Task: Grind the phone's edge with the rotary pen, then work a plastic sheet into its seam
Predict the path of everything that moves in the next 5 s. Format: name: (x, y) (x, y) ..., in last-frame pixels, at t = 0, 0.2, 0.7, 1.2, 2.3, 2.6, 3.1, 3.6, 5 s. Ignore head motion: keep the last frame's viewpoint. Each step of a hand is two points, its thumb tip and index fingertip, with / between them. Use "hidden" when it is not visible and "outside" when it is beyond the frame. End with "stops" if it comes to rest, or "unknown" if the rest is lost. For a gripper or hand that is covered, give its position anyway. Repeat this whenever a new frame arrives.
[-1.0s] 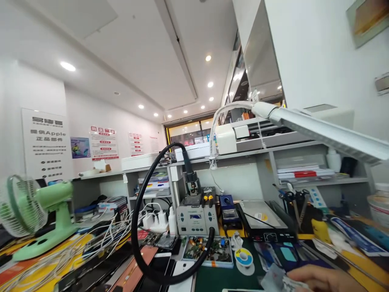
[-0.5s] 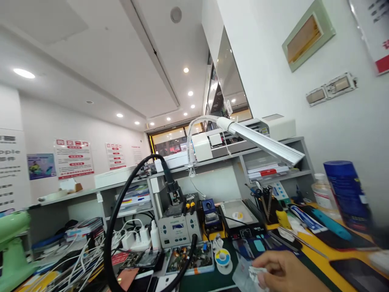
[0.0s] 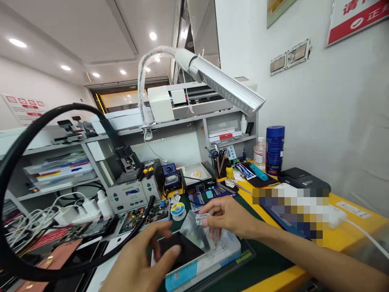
translucent plastic sheet: (194, 231) (198, 233) (193, 237) (195, 243) (198, 236) stops
metal razor blade: (202, 219) (203, 220) (204, 218) (207, 231) (204, 227) (205, 227) (207, 230) stops
left hand: (176, 242)/(169, 227) (198, 229)/(194, 222) (188, 232)/(185, 228) (189, 237)/(186, 234) (202, 229)/(199, 235) (200, 229)/(199, 235) (202, 228)/(201, 235) (202, 226)/(201, 237) (200, 226)/(201, 234)
right hand: (201, 224)/(199, 218) (201, 224)/(199, 218) (203, 221)/(208, 219) (206, 238)/(213, 234) (207, 228)/(210, 233) (209, 231)/(210, 234) (211, 233)/(217, 239) (210, 233)/(215, 237) (213, 235)/(216, 238)

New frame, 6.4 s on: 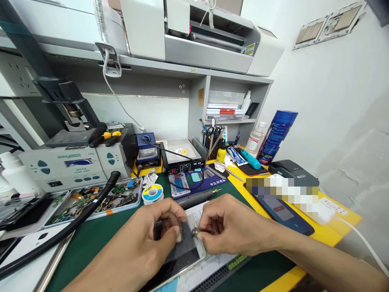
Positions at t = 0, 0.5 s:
right hand: (204, 243)/(210, 242) (199, 246)/(208, 233)

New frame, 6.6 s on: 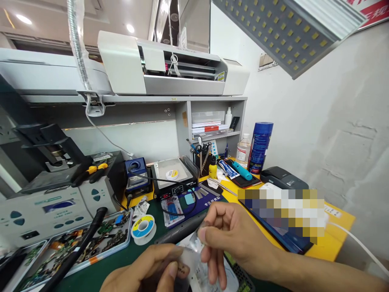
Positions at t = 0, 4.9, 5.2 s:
metal razor blade: (196, 242) (186, 267) (190, 270)
right hand: (196, 237)/(205, 231) (193, 266)/(201, 277) (190, 268)/(197, 277)

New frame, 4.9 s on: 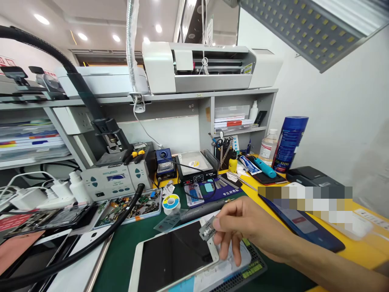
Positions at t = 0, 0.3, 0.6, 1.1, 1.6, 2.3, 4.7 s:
translucent plastic sheet: (168, 221) hidden hidden hidden hidden hidden (170, 201)
metal razor blade: (208, 230) (211, 234) (214, 233) (212, 238) (214, 232) (212, 229) (235, 176)
right hand: (214, 229)/(219, 239) (210, 231)/(216, 241) (212, 230)/(216, 249) (212, 233)/(220, 247) (214, 227)/(220, 239) (217, 228)/(225, 237) (239, 188)/(241, 188)

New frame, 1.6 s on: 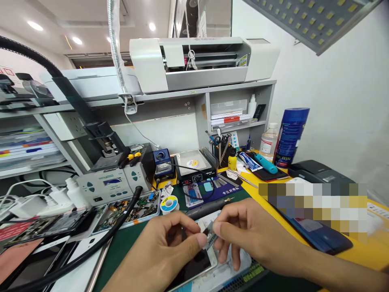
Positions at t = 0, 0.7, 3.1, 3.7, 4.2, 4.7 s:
translucent plastic sheet: hidden hidden (166, 204) (170, 209) (168, 219) (169, 228)
metal razor blade: (209, 236) (207, 233) (233, 174) hidden hidden hidden
left hand: (209, 230)/(199, 240) (192, 210)/(180, 240) (162, 198)/(160, 199) (161, 207)/(162, 211) (168, 221)/(165, 238) (170, 231)/(161, 251)
right hand: (209, 231)/(216, 243) (212, 233)/(221, 241) (238, 187)/(240, 186) (208, 190)/(211, 197) (174, 225)/(189, 231) (180, 227)/(191, 233)

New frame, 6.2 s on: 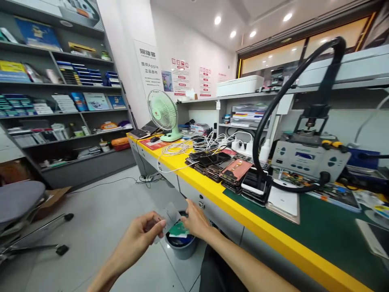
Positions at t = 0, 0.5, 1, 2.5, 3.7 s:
translucent plastic sheet: (169, 219) (170, 228) (169, 228) (160, 224) (136, 225)
left hand: (170, 217)/(164, 231) (173, 229)/(167, 241) (169, 230)/(168, 240) (148, 233)/(160, 230) (132, 232)/(134, 230)
right hand: (179, 212)/(181, 205) (169, 215)/(178, 222) (181, 191)/(181, 193) (175, 205)/(172, 221) (171, 197)/(173, 197)

